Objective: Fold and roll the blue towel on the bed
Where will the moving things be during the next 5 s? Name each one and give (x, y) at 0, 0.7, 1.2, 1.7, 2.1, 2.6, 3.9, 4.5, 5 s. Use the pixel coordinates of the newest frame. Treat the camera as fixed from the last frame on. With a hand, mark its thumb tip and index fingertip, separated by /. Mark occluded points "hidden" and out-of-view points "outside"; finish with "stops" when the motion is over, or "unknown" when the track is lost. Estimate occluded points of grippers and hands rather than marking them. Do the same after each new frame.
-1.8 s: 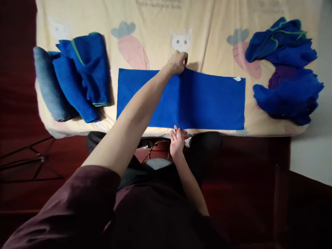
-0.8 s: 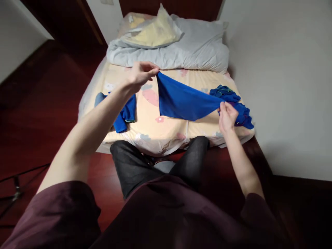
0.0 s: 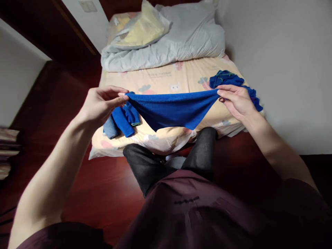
blue towel with white tag: (174, 111) (166, 83) (168, 114) (168, 116) (168, 118) (169, 119) (169, 121) (169, 117) (169, 115)
left hand: (131, 100)/(126, 93) (135, 69)/(129, 66) (151, 130)/(150, 129) (152, 132)/(149, 131) (155, 136)/(150, 135) (155, 123)/(151, 124) (153, 99)/(152, 102) (152, 100)/(152, 100) (161, 104)/(158, 100)
right hand: (214, 91)/(217, 88) (191, 63)/(195, 65) (185, 122)/(190, 124) (186, 125)/(191, 127) (186, 129)/(190, 129) (184, 122)/(189, 122) (177, 97)/(180, 99) (179, 95)/(179, 97) (172, 101)/(174, 97)

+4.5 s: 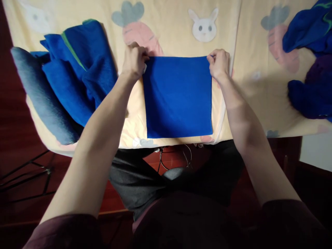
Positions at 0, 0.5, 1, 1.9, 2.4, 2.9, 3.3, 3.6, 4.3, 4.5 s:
left hand: (147, 59)/(149, 58) (167, 74)/(161, 62) (171, 110)/(164, 94) (164, 163)/(167, 156) (155, 142)/(147, 131) (155, 135)/(151, 131) (153, 133)/(150, 135) (152, 138)/(148, 142) (157, 142)/(153, 135) (153, 136)/(150, 135)
right hand: (208, 55)/(207, 59) (191, 72)/(197, 58) (193, 100)/(197, 86) (214, 146)/(211, 137) (208, 144)/(209, 130) (205, 142)/(206, 128) (206, 134)/(205, 134) (206, 140)/(209, 141) (203, 139)/(205, 137) (205, 135)/(207, 134)

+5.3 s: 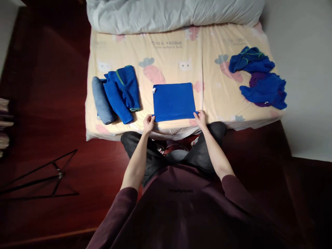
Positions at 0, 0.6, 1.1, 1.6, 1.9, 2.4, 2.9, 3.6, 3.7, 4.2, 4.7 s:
left hand: (156, 114)/(154, 117) (153, 116)/(154, 118) (153, 116)/(155, 118) (152, 115)/(154, 117) (153, 115)/(154, 118) (154, 115)/(154, 116) (155, 117)/(157, 116) (156, 121)/(156, 114) (155, 120)/(156, 114) (155, 117)/(155, 114) (154, 114)/(154, 116)
right hand: (193, 111)/(195, 112) (194, 111)/(194, 112) (195, 111)/(195, 113) (195, 111)/(195, 113) (194, 111)/(195, 112) (195, 111)/(195, 111) (196, 115)/(193, 111) (195, 118)/(194, 110) (196, 117)/(194, 110) (197, 117)/(193, 111) (195, 111)/(198, 116)

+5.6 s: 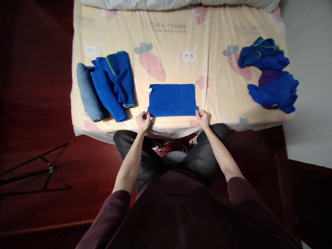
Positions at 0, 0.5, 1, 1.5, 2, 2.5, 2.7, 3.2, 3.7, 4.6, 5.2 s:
left hand: (149, 113)/(148, 117) (149, 113)/(148, 117) (150, 114)/(148, 118) (150, 115)/(148, 114) (153, 116)/(154, 108) (154, 117)/(153, 108) (151, 113)/(153, 107) (152, 108)/(151, 107) (151, 106)/(149, 111) (151, 110)/(148, 114) (154, 111)/(154, 106)
right hand: (196, 110)/(198, 117) (196, 111)/(197, 117) (196, 111)/(198, 118) (195, 112)/(197, 117) (195, 112)/(193, 108) (194, 115)/(193, 106) (196, 113)/(193, 105) (194, 107)/(196, 110) (195, 104)/(200, 111) stops

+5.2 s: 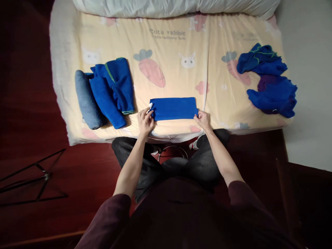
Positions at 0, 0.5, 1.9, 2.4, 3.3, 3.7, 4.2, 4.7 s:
left hand: (154, 117)/(154, 112) (154, 116)/(155, 110) (154, 114)/(153, 110) (150, 112)/(148, 111) (147, 114)/(144, 113) (147, 116)/(146, 113) (155, 114)/(151, 112) unknown
right hand: (194, 115)/(199, 119) (194, 110)/(197, 115) (196, 116)/(193, 108) (195, 111)/(199, 116) (195, 110)/(200, 117) (193, 111)/(197, 116) (195, 112)/(193, 107) (182, 110)/(178, 107)

